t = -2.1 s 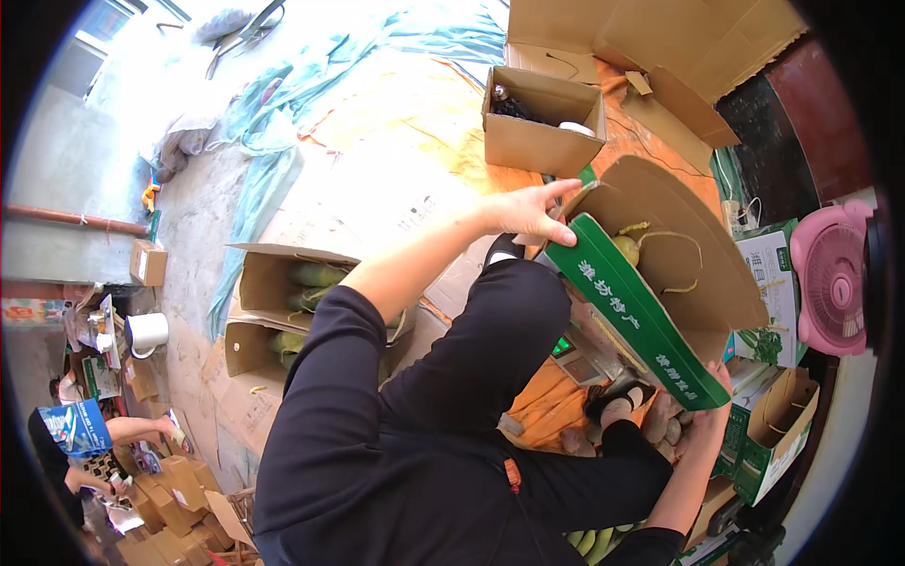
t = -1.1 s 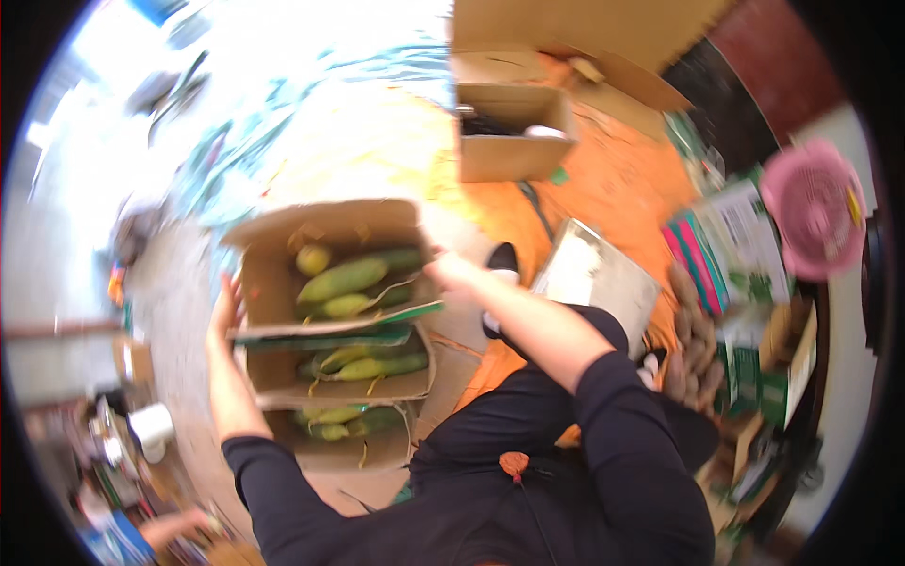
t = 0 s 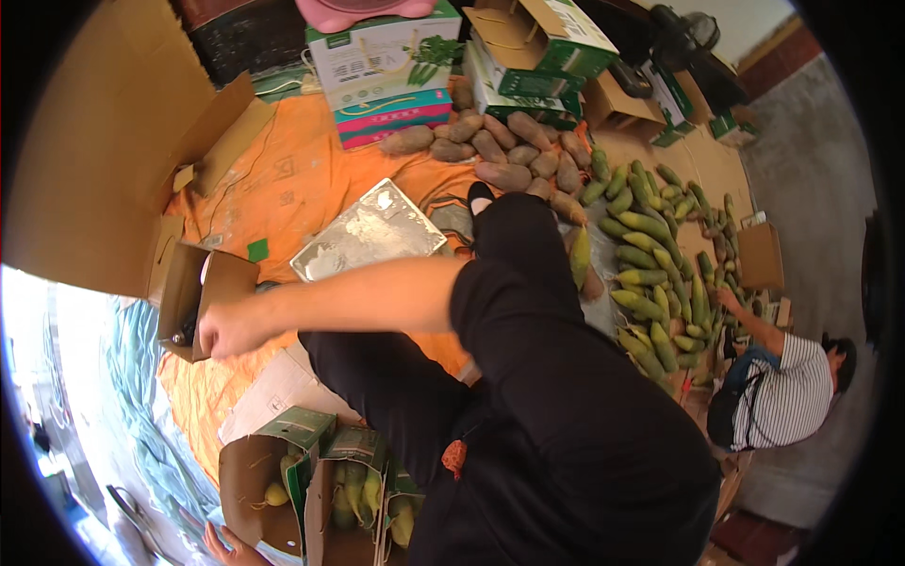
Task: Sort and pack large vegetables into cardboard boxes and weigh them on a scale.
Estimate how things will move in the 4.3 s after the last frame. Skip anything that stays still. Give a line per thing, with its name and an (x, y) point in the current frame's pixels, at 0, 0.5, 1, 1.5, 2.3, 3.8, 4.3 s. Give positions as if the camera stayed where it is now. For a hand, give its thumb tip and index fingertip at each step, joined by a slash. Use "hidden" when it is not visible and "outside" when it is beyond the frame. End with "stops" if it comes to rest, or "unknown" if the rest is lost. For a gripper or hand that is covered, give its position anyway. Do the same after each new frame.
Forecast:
green radish: (578, 258) (578, 258) (580, 255) (584, 250) (605, 365) stops
green radish: hidden (606, 167) (606, 167) (606, 167) (606, 167) (613, 167) (641, 270)
green radish: hidden hidden (600, 192) (600, 192) (600, 192) (614, 218) (600, 289)
left hand: (219, 529)/(203, 523) (196, 445)/(185, 434) (208, 393)/(201, 377) (240, 315)/(244, 292) (350, 248)/(354, 231) (352, 258)/(359, 246) (353, 254)/(357, 243)
right hand: (217, 358)/(213, 356) (573, 201)/(570, 198) (559, 283)/(566, 276) (572, 265)/(589, 261) (598, 230)/(602, 228) (613, 202)/(607, 207) (638, 233)/(642, 232)

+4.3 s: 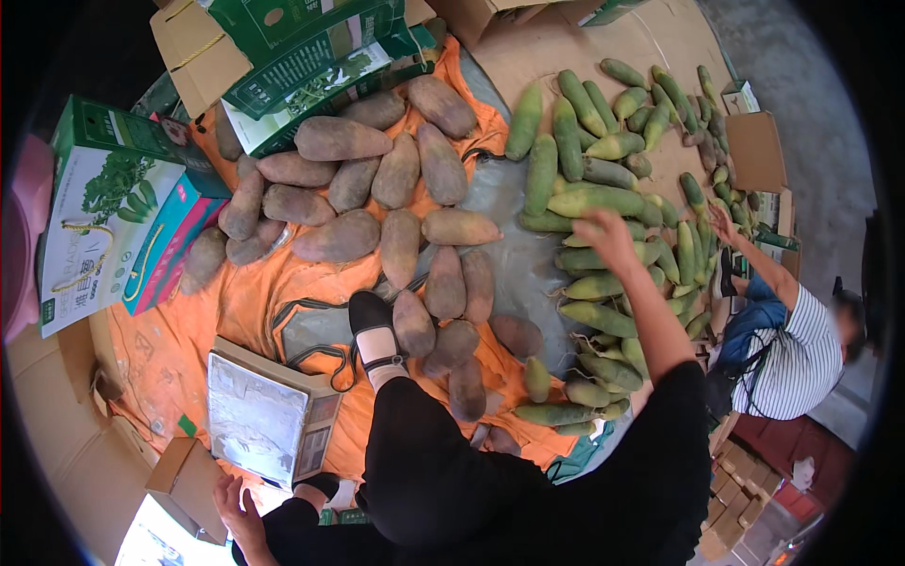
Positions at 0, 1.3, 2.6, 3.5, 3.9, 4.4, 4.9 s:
green radish: (567, 137) (558, 129) (590, 349) stops
green radish: (540, 174) (540, 174) (521, 207) (551, 314) stops
green radish: (525, 119) (525, 119) (525, 119) (525, 119) (525, 119) (525, 119) (571, 106)
left hand: (243, 495)/(238, 482) (250, 506)/(246, 496) (246, 498)/(242, 487) (243, 508)/(240, 496) (238, 505)/(237, 500) (236, 502)/(234, 495) (249, 462)/(246, 449)
right hand: (575, 230)/(583, 214) (526, 167)/(555, 120) (535, 234)/(539, 190) (603, 143)/(592, 128) (618, 153)/(615, 149) (569, 126)/(585, 115) (566, 130)/(587, 113)

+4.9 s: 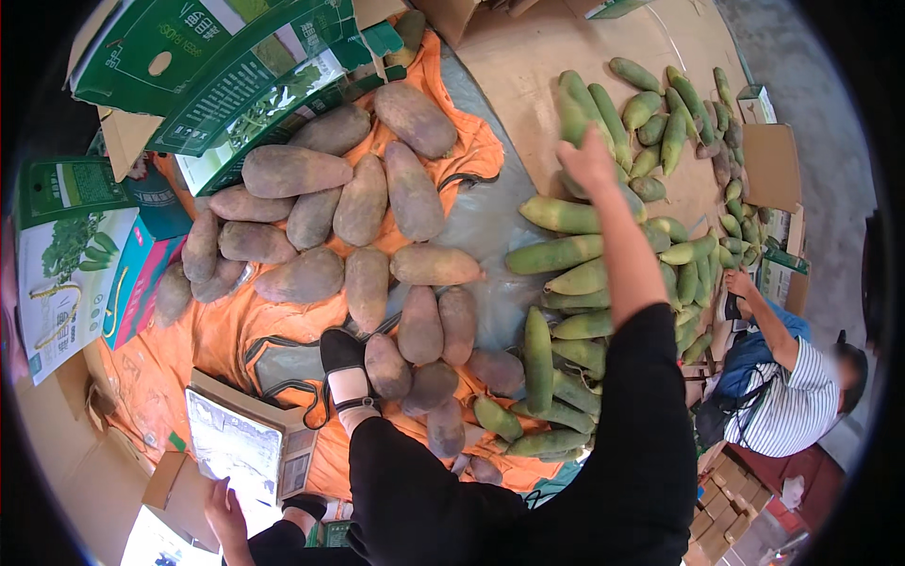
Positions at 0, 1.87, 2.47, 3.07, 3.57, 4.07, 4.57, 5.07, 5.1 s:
green radish: (611, 122) (588, 108) (678, 213) hidden hidden hidden hidden hidden hidden
green radish: (584, 99) (584, 99) (584, 99) (542, 97) (703, 263) hidden hidden hidden hidden
green radish: (572, 166) (572, 166) (572, 166) (572, 166) (572, 166) (542, 163) (577, 276) (550, 415) (550, 415)
left hand: (230, 493)/(227, 481) (429, 279)/(465, 250) unknown
right hand: (565, 144)/(591, 123) (579, 148)/(611, 132) (684, 244)/(697, 240) (541, 123)/(571, 115) (695, 279)/(710, 277) (540, 183)/(552, 152) (573, 297)/(594, 269) (597, 229)/(584, 191) (595, 213)/(578, 178)

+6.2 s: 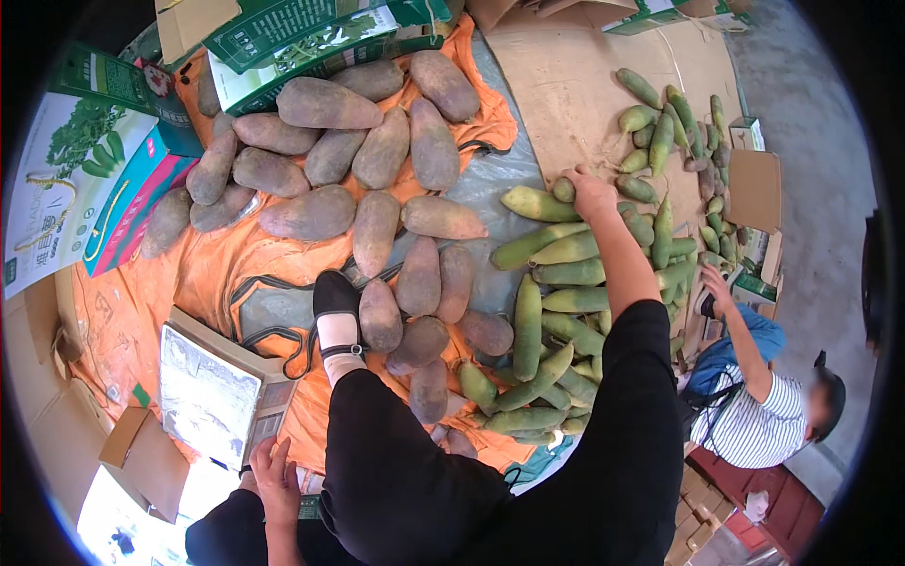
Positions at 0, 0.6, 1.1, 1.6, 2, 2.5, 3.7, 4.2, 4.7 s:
white and green gift box with rope handles: (269, 23) (269, 23) (269, 23) (269, 23) (269, 23) outside (96, 499) (150, 488) (125, 491)
left hand: (291, 469)/(289, 444) (270, 478)/(263, 454) (279, 485)/(260, 465) (289, 509)/(264, 493) (260, 507)/(236, 490) (271, 496)/(250, 476) outside outside/(164, 555) (182, 556)/(160, 538)
right hand: (583, 189)/(568, 177) (594, 319)/(571, 300) (553, 365)/(562, 356) (460, 285)/(453, 252) (338, 48)/outside outside outside/(259, 565) (267, 540)/(255, 528) outside/(277, 561)

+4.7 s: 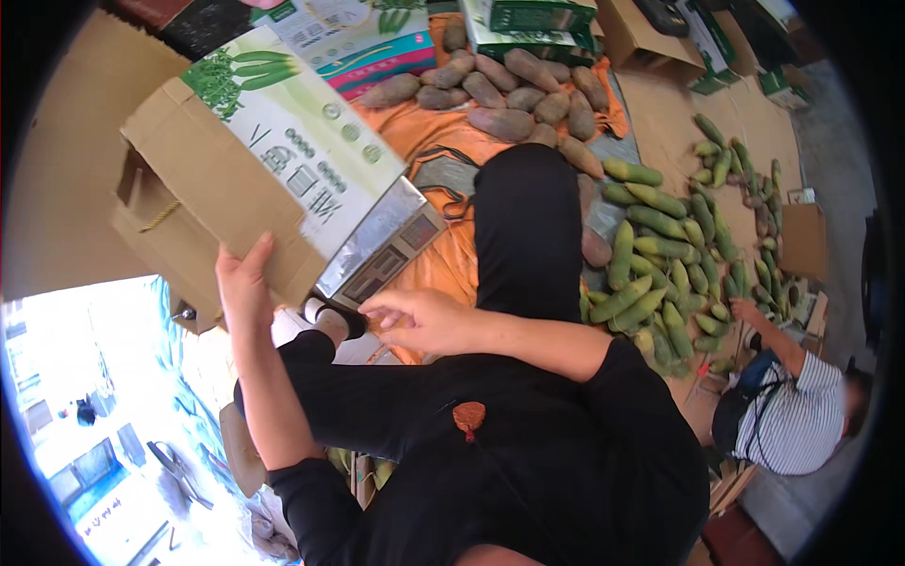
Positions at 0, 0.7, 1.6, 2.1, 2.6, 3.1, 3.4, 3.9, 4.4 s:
white and green gift box with rope handles: (254, 177) (322, 209) (336, 206) (302, 224) (288, 231) (291, 224) (315, 205) (308, 211) (310, 219)
green radish: (577, 295) (577, 295) (579, 206) (568, 94) (292, 215) (352, 190) stops
left hand: (267, 236)/(257, 214) (305, 298)/(311, 278) (320, 294)/(325, 284) (312, 293)/(315, 281) (311, 296)/(314, 284) (303, 298)/(307, 286) (306, 293)/(308, 282) (303, 297)/(304, 288) (305, 298)/(309, 290)
right hand: (387, 336)/(367, 303) (586, 269)/(590, 260) (574, 292)/(588, 280) (572, 115)/(585, 65) (323, 215)/(294, 195) (335, 212)/(311, 193) (562, 154)/(559, 136) (610, 277)/(637, 260) (626, 255)/(638, 257)

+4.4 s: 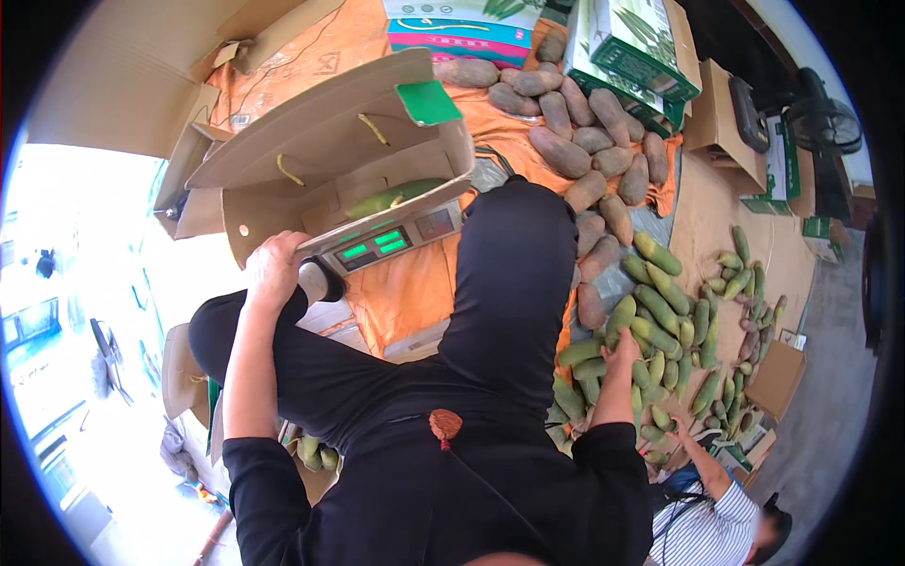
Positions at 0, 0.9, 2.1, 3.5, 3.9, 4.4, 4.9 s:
green radish: (619, 321) (366, 169) hidden (401, 194) stops
green radish: (581, 351) (581, 351) (581, 351) (581, 351) (581, 351) (581, 351) (608, 341)
green radish with pale tip: (658, 253) (658, 253) (658, 253) (617, 151) (339, 173) (350, 214) (350, 214)
left hand: (301, 248)/(308, 241) (316, 249)/(322, 237) (317, 237)/(315, 224) (322, 243)/(330, 237) (323, 244)/(331, 240) (315, 241)/(324, 235) (317, 242)/(321, 234)
right hand: (620, 328)/(629, 334) (457, 148)/(437, 126) (624, 263)/(632, 259) (611, 217)/(615, 169) (352, 192)/(356, 167) (531, 133)/(526, 107) (573, 341)/(573, 332)

